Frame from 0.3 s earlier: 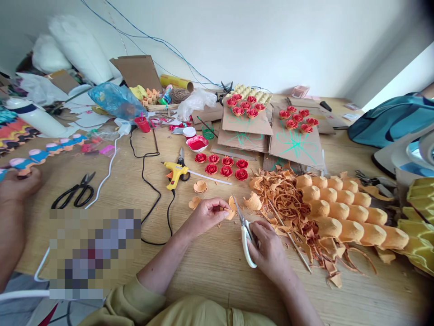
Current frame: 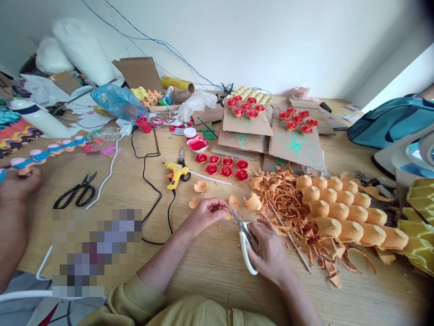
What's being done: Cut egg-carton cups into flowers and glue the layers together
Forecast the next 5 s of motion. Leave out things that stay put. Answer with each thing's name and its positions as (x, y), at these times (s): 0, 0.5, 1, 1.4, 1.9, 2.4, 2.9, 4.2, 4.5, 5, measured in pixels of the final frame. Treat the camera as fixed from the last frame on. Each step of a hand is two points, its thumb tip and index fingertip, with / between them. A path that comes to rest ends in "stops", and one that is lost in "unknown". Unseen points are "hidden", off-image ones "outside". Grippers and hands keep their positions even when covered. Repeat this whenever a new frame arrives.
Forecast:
white-handled scissors: (242, 229) (241, 229) (240, 231) (245, 229) (262, 214) (263, 215) (269, 216) (241, 231) stops
orange egg-carton cup: (227, 213) (224, 213) (224, 213) (228, 215) (231, 224) (238, 228) (243, 221) (227, 206) (228, 211) (229, 211)
left hand: (231, 213)/(230, 213) (231, 217)/(230, 217) (231, 219)/(229, 220) (229, 216)/(229, 217) (237, 228)/(236, 214) (244, 247)/(248, 215) (242, 228)/(246, 206) (232, 213)/(227, 197) (236, 218)/(229, 202) (236, 219)/(231, 203)
right hand: (242, 241)/(251, 245) (240, 244)/(248, 244) (241, 245)/(251, 248) (245, 238)/(251, 246) (250, 234)/(249, 219) (246, 232)/(251, 221) (249, 229)/(254, 221) (236, 244)/(236, 244) (238, 246)/(235, 244) (238, 247)/(235, 242)

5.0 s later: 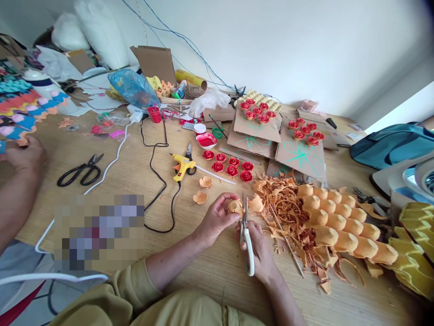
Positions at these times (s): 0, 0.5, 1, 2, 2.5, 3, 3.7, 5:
white-handled scissors: (245, 229) (246, 229) (246, 230) (270, 218) (267, 219) (253, 223) (253, 224) (248, 227)
orange egg-carton cup: (235, 207) (234, 207) (234, 204) (242, 213) (243, 223) (236, 210) stops
left hand: (242, 216)/(237, 201) (243, 216)/(238, 200) (239, 213)/(235, 197) (248, 223)/(245, 204) (245, 221)/(245, 213) (236, 210)/(240, 197) (234, 207)/(237, 199) (237, 208)/(238, 204)
right hand: (240, 243)/(236, 238) (239, 241)/(241, 241) (241, 240)/(242, 245) (249, 230)/(253, 220) (247, 231)/(253, 224) (252, 232)/(243, 238) (249, 234)/(246, 242) (242, 236)/(244, 244)

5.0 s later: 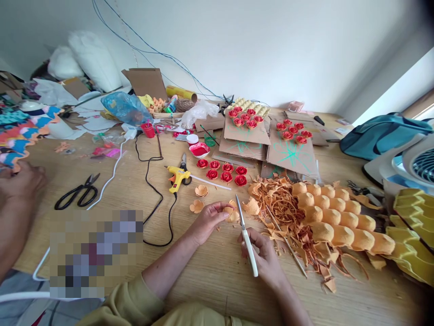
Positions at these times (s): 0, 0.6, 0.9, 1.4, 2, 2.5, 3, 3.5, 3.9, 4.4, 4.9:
white-handled scissors: (245, 232) (239, 228) (239, 228) (240, 228) (239, 230) (239, 232) (239, 233) (247, 231) (254, 222) (254, 220) (264, 218)
orange egg-carton cup: (232, 214) (229, 207) (231, 208) (232, 208) (232, 209) (230, 213) (227, 218) (231, 222) (230, 222) (232, 232) (238, 229)
left hand: (231, 214)/(233, 209) (229, 208)/(227, 208) (229, 210)/(229, 213) (235, 217)/(235, 220) (236, 219)/(236, 221) (232, 218)/(234, 222) (228, 218)/(227, 221) (230, 221)/(229, 224) (235, 227)/(234, 218) (238, 243)/(240, 229) (238, 238)/(244, 218)
right hand: (239, 241)/(242, 249) (239, 239)/(243, 240) (239, 239)/(242, 239) (238, 241)/(242, 239) (238, 244)/(243, 245) (237, 245)/(245, 250) (236, 243)/(246, 253) (249, 238)/(244, 250) (246, 236)/(245, 233) (239, 238)/(245, 228) (248, 233)/(250, 223)

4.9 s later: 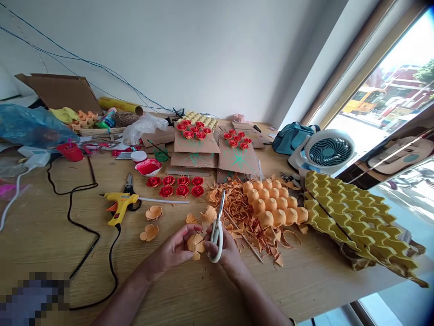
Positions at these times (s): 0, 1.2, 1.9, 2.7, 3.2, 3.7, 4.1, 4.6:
white-handled scissors: (218, 225) (215, 229) (198, 245) (201, 247) (201, 247) (201, 248) (204, 243) (222, 225)
orange egg-carton cup: (196, 244) (191, 227) (181, 226) (182, 229) (181, 226) (181, 225) (185, 224) (198, 235)
left hand: (196, 254)/(202, 230) (194, 235)/(190, 217) (187, 231)/(181, 215) (190, 237)/(185, 219) (189, 235)/(183, 217) (187, 233)/(182, 215) (187, 233)/(183, 213) (204, 246)/(200, 224)
right hand: (204, 246)/(208, 233) (204, 245)/(208, 241) (192, 262)/(193, 262) (195, 262)/(197, 262) (197, 259)/(201, 263) (198, 259)/(204, 265) (199, 256)/(202, 261) (202, 246)/(210, 235)

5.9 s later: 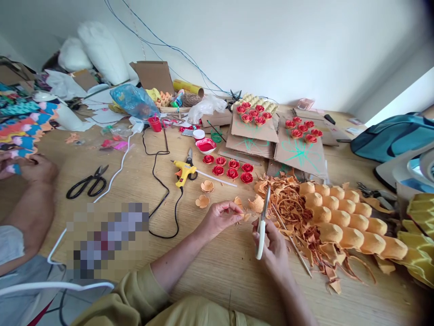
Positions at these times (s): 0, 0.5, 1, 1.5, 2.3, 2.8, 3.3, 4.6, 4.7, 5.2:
white-handled scissors: (262, 222) (248, 224) (247, 224) (247, 226) (247, 230) (247, 230) (246, 230) (269, 219) (270, 219) (272, 217)
orange egg-carton cup: (243, 216) (236, 205) (238, 203) (237, 205) (238, 211) (236, 213) (234, 212) (243, 224) (245, 221) (246, 216)
left hand: (245, 216)/(242, 215) (238, 207)/(236, 201) (237, 208)/(236, 200) (240, 213)/(239, 201) (239, 213)/(239, 197) (238, 214)/(238, 193) (237, 214)/(236, 192) (248, 239)/(253, 208) (248, 234)/(251, 204) (249, 229)/(250, 204)
right hand: (253, 233)/(253, 230) (247, 237)/(254, 241) (247, 237)/(253, 238) (248, 240)/(251, 238) (245, 241)/(254, 245) (245, 242)/(253, 244) (245, 243)/(255, 247) (251, 230)/(256, 225) stops

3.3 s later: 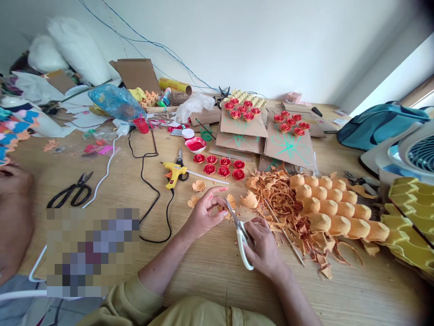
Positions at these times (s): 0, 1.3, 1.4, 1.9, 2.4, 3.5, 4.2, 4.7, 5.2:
white-handled scissors: (239, 227) (261, 215) (262, 214) (264, 213) (257, 215) (240, 224) (240, 225) (241, 227) (244, 225)
orange egg-carton cup: (226, 211) (235, 222) (237, 219) (238, 214) (233, 209) (227, 204) stops
left hand: (228, 212)/(227, 190) (241, 237)/(245, 205) (240, 232)/(242, 201) (241, 226)/(242, 201) (238, 218)/(234, 196) (234, 211)/(227, 194) (233, 211)/(226, 194) (230, 208)/(224, 193) (230, 207)/(224, 192)
right hand: (239, 240)/(248, 244) (244, 228)/(248, 222) (243, 228)/(249, 221) (245, 225)/(250, 219) (243, 227)/(247, 225) (234, 238)/(236, 240) (236, 235)/(236, 240) (236, 236)/(237, 240) (242, 237)/(238, 241)

